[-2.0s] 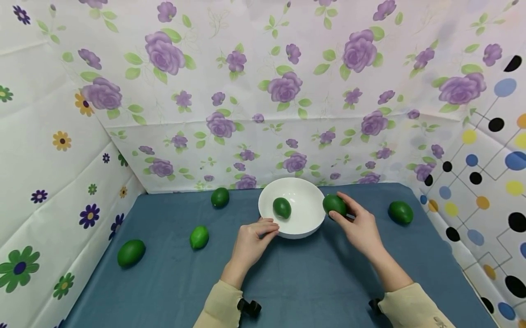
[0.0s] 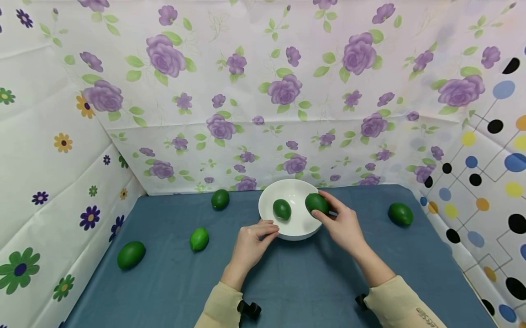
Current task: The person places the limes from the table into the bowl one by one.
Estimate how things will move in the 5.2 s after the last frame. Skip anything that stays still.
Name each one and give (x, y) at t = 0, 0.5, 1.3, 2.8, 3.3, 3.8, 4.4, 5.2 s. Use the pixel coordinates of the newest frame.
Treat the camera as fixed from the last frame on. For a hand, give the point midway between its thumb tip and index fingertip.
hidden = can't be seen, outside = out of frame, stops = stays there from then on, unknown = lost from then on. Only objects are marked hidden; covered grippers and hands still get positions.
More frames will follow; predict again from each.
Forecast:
dark green lime: (317, 204) (314, 204) (308, 205) (301, 197) (298, 198) (296, 200) stops
right hand: (311, 199) (308, 199) (301, 200) (292, 193) (290, 194) (288, 196) (288, 197) (296, 193)

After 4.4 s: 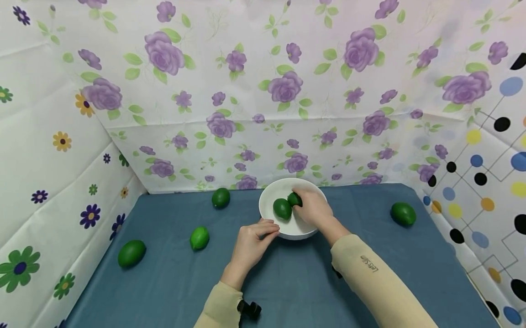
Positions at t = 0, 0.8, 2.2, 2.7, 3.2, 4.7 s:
right hand: (289, 196) (297, 192) (345, 231) (367, 213) (393, 204) (393, 205)

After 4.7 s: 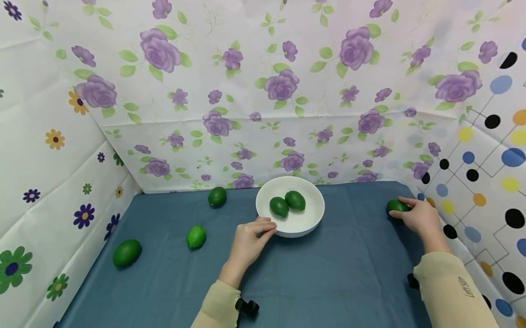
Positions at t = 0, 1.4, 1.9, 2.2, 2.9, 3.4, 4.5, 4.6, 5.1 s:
dark green lime: (398, 209) (392, 202) (376, 198) (366, 196) (347, 193) (328, 197) (305, 207) stops
right hand: (389, 202) (382, 196) (366, 192) (355, 190) (339, 187) (319, 192) (297, 207) stops

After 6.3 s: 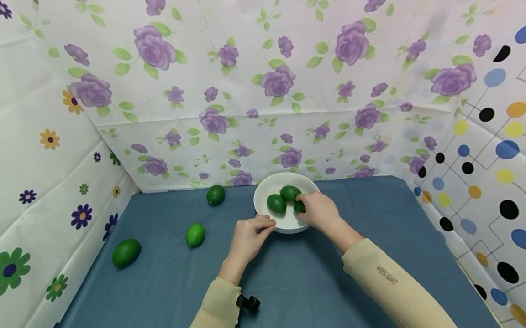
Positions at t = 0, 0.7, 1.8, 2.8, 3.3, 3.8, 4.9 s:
left hand: (273, 223) (273, 222) (273, 223) (266, 228) (240, 242) (209, 238) (198, 232)
right hand: (293, 206) (295, 205) (307, 221) (304, 225) (303, 223) (304, 223) (307, 219)

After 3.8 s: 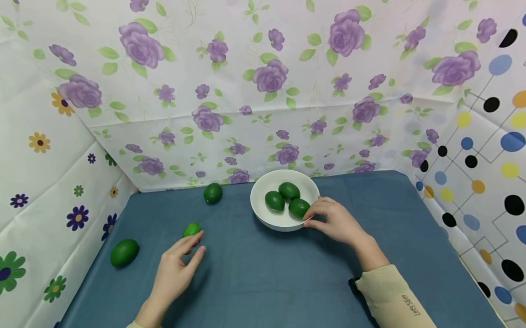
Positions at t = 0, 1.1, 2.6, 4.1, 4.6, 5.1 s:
bright green lime: (192, 232) (193, 235) (194, 233) (208, 232) (219, 229) (225, 227)
left hand: (204, 237) (194, 232) (197, 225) (212, 225) (222, 224) (229, 222)

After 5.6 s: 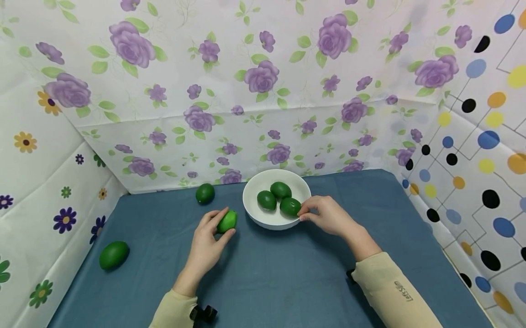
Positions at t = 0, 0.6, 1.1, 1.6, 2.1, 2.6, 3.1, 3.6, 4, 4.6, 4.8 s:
bright green lime: (227, 221) (241, 217) (248, 214) (258, 211) (266, 207) (270, 210) (275, 214) stops
left hand: (230, 217) (242, 212) (251, 210) (259, 207) (265, 204) (271, 207) (275, 210) stops

